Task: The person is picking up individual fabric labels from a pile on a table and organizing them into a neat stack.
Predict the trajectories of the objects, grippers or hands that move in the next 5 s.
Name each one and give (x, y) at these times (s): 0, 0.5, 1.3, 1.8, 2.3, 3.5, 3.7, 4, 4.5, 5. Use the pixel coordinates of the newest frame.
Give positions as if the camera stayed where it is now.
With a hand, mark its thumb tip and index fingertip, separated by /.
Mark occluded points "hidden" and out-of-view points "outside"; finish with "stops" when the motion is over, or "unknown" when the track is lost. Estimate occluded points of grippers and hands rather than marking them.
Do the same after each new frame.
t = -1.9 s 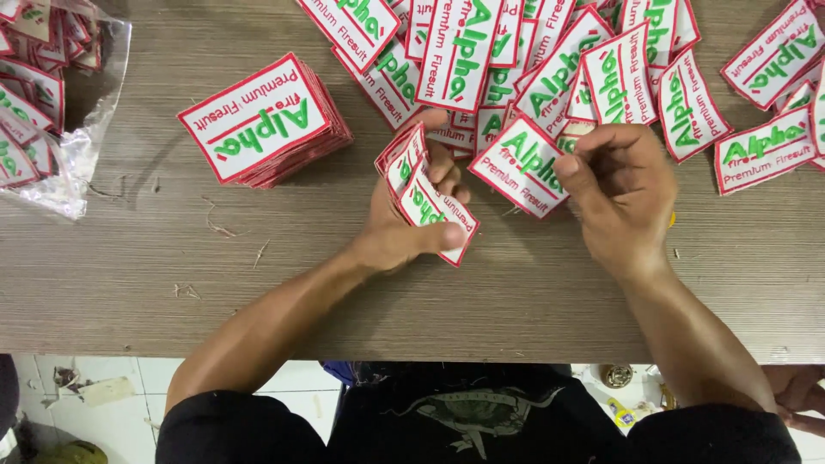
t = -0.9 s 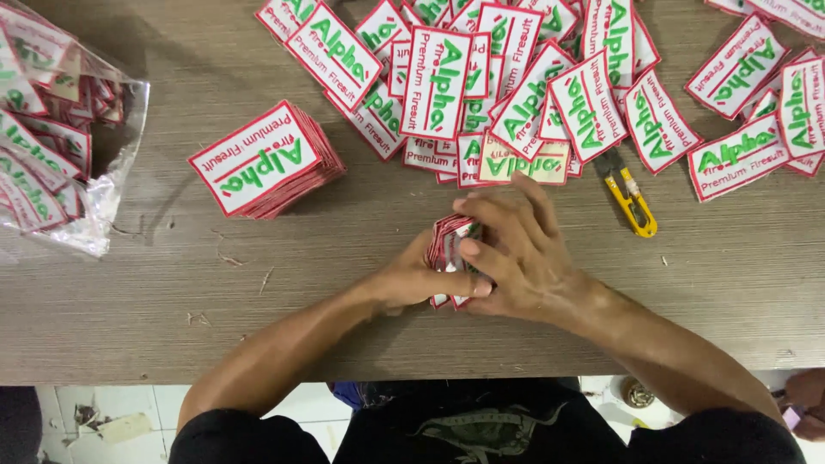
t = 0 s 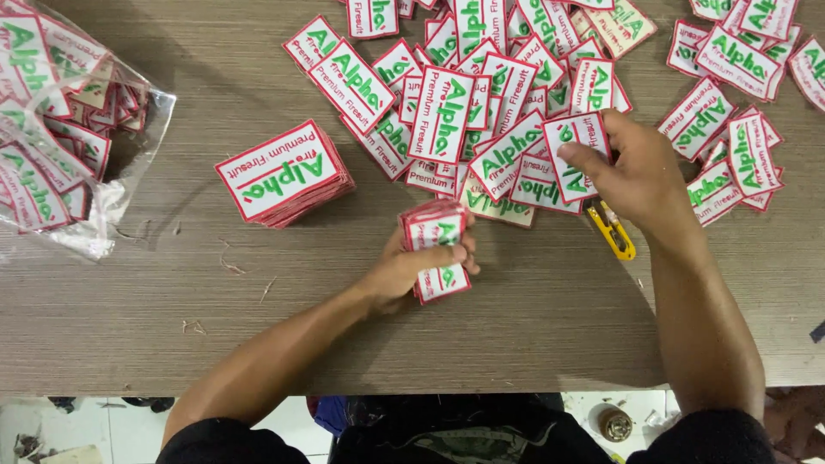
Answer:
hand-sized stack of Alpha labels: (436, 250) (433, 244) (428, 232) (426, 227) (424, 224) (430, 226) stops
red-bordered Alpha label: (438, 255) (435, 247) (436, 238) hidden hidden hidden hidden hidden hidden hidden
red-bordered Alpha label: (577, 155) (573, 180) (587, 173) (544, 207) (552, 205) (551, 194) (544, 197) (537, 203) (521, 207) (521, 211)
left hand: (466, 256)/(476, 224) (462, 239)/(472, 212) (455, 230)/(451, 198) (440, 220)/(439, 207) (442, 213)/(447, 191) (457, 227)/(449, 192) (455, 226)/(450, 190) (455, 223)/(451, 191) (464, 225)/(459, 204) (467, 223)/(460, 202)
right hand: (561, 147)/(605, 163) (552, 198)/(554, 178) (562, 157)/(566, 156) (518, 193)/(516, 188) (530, 189)/(536, 183) (582, 168)/(589, 207) (571, 171)/(578, 205) (567, 189)/(570, 210) (578, 176)/(521, 202) (590, 192)/(531, 205)

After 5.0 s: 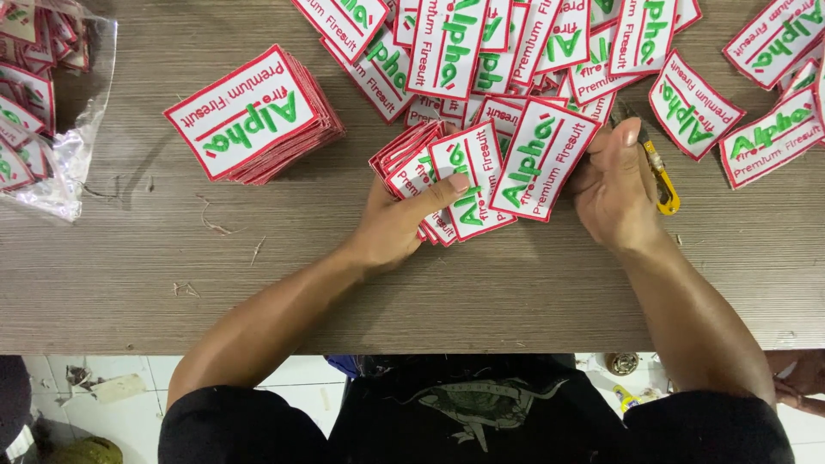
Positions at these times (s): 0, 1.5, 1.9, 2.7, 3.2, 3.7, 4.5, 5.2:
hand-sized stack of Alpha labels: (433, 182) (467, 241) (465, 248) (462, 232) (415, 188) (419, 187) (439, 201) (440, 202)
red-bordered Alpha label: (544, 160) (492, 250) (480, 249) (476, 231) (421, 185) (427, 184) hidden hidden
small bunch of Alpha labels: hidden (521, 142) (521, 142) (521, 142) (537, 152) (544, 165) (533, 186) (531, 189)
left hand: (478, 180)/(470, 152) (470, 224)/(493, 225) (475, 239)/(490, 225) (485, 255)/(512, 193) (450, 198)/(455, 147) (457, 193)/(459, 145) (475, 220)/(483, 181) (411, 183)/(479, 171)
right hand: (636, 137)/(558, 153) (457, 318)/(484, 213) (438, 287)/(484, 232) (543, 207)/(560, 95) (525, 168)/(543, 143) (508, 211)/(549, 125) (494, 196)/(500, 195) (490, 200)/(490, 190)

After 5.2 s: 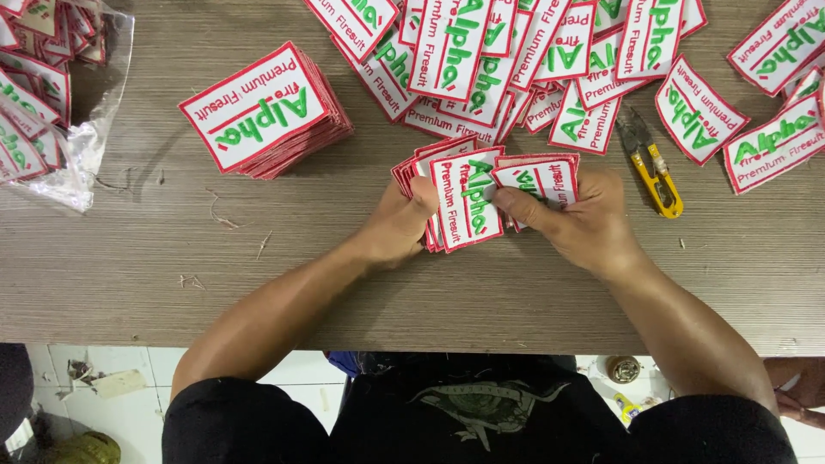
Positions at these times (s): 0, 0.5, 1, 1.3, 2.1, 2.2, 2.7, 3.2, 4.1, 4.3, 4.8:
hand-sized stack of Alpha labels: (447, 196) (447, 196) (445, 195) (440, 192) (431, 190) (431, 190) (425, 181) (419, 179) (425, 184) stops
small bunch of Alpha labels: (536, 187) (536, 186) (534, 178) (555, 165) (546, 169) (542, 172) (502, 191) (513, 165) (545, 160) (554, 169) (527, 255)
left hand: (419, 176)/(486, 168) (423, 178)/(489, 169) (479, 213)/(485, 183) (475, 210)/(479, 177) (425, 179)/(452, 176) (429, 175)/(461, 168) (425, 154)/(460, 160) (444, 168)/(471, 140) (463, 185)/(463, 134) stops
right hand: (495, 197)/(496, 188) (498, 196)/(498, 185) (495, 188)/(505, 173) (522, 150)/(528, 148) (593, 133)/(548, 159) (570, 151)/(553, 162) (488, 217)/(490, 234) (506, 195)/(504, 202) (573, 139)/(574, 117) (576, 153)/(576, 139) (524, 226)/(518, 222)

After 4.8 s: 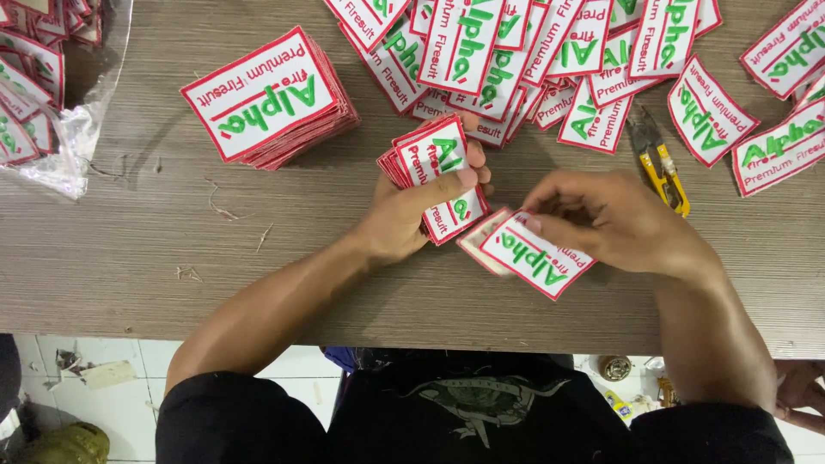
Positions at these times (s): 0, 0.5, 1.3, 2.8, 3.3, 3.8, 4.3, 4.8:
hand-sized stack of Alpha labels: (436, 178) (444, 189) (444, 189) (473, 234) (475, 247) (476, 238) (484, 239) (479, 264)
small bunch of Alpha labels: (534, 253) (498, 196) (521, 182) (497, 239) hidden hidden hidden hidden
left hand: (472, 176)/(474, 128) (480, 193)/(480, 140) (483, 183)/(491, 129) (486, 214)/(486, 131) (497, 278)/(491, 133) (495, 296)/(501, 143) (506, 273)/(492, 131) (471, 298)/(544, 229)
right hand: (531, 224)/(525, 219) (526, 245)/(524, 238) (547, 164)/(582, 136) (461, 308)/(503, 180) (462, 278)/(479, 235) (472, 243)/(459, 251) (507, 337)/(481, 143) (463, 100)/outside

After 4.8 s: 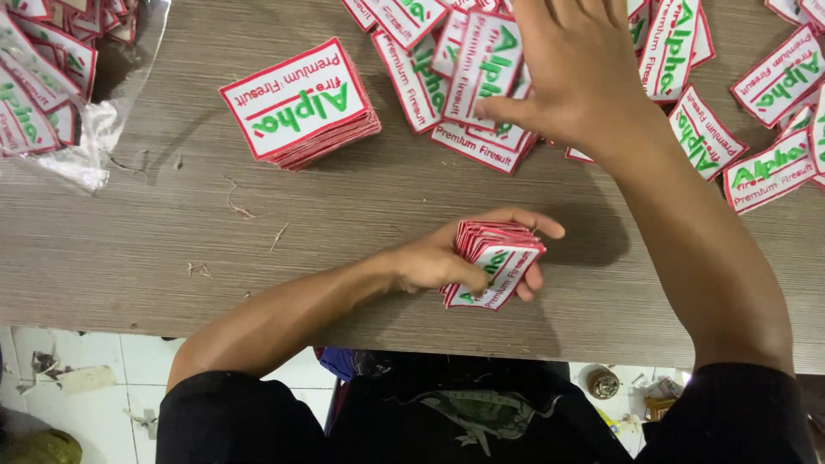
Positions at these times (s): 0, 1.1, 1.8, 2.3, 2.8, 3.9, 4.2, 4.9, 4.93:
hand-sized stack of Alpha labels: (492, 264) (454, 188) (465, 204) (485, 240) (436, 181) (459, 195) (461, 192) (490, 236) (493, 238)
red-bordered Alpha label: hidden (542, 159) (481, 206) (498, 246) (443, 181) (471, 210) hidden hidden hidden
pair of Alpha labels: hidden hidden (536, 154) (536, 154) (562, 150) (542, 163) (532, 178) (508, 241) (511, 242)
left hand: (484, 297)/(555, 233) (483, 191)/(467, 140) (499, 227)/(494, 160) (511, 256)/(518, 158) (459, 189)/(448, 117) (490, 203)/(486, 153) (500, 207)/(488, 130) (509, 266)/(511, 164) (507, 264)/(512, 163)
right hand: (480, 111)/(508, 8) (579, 171)/(582, 162) (559, 208)/(552, 197) (492, 309)/(513, 214) (546, 174)/(569, 151) (584, 180)/(572, 176) (552, 187)/(543, 200) (478, 291)/(512, 227) (480, 289)/(525, 225)

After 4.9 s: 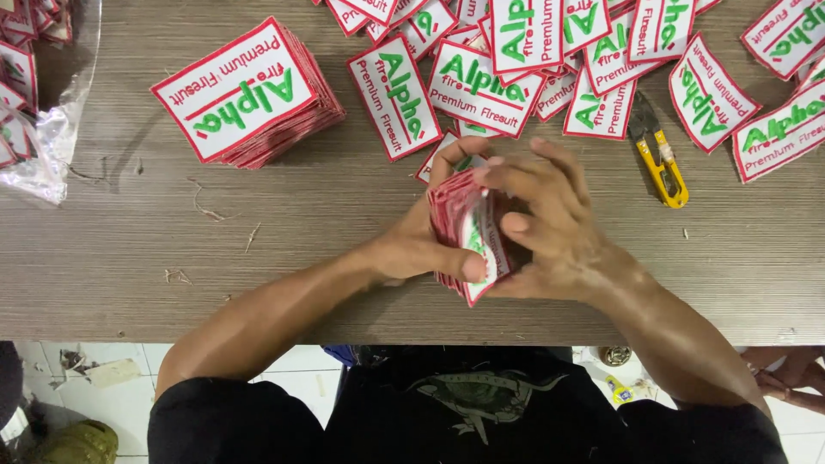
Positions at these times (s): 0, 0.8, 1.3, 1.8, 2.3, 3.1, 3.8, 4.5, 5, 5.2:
hand-sized stack of Alpha labels: (467, 235) (466, 236) (398, 164) (404, 178) (444, 203) (476, 250) (466, 248) (433, 312) (427, 345) (452, 306)
pair of Alpha labels: (481, 242) (486, 240) (422, 157) (424, 174) hidden hidden hidden hidden hidden hidden
red-bordered Alpha label: (441, 157) (441, 157) (484, 183) (511, 153) (476, 198) (493, 252) (492, 254) hidden hidden hidden
left hand: (481, 265)/(487, 147) (499, 256)/(469, 117) (450, 185)/(388, 63) (445, 190)/(402, 95) (473, 232)/(474, 136) (486, 266)/(514, 162) (497, 239)/(486, 134) (434, 369)/(535, 302) (425, 401)/(525, 360) (451, 375)/(535, 288)
right hand: (459, 288)/(497, 222) (470, 333)/(476, 193) (463, 208)/(509, 158) (543, 165)/(550, 166) (507, 201)/(513, 201) (606, 167)/(582, 173) (442, 280)/(501, 216) (494, 128)/(492, 108) (457, 241)/(436, 158) (505, 203)/(500, 149)

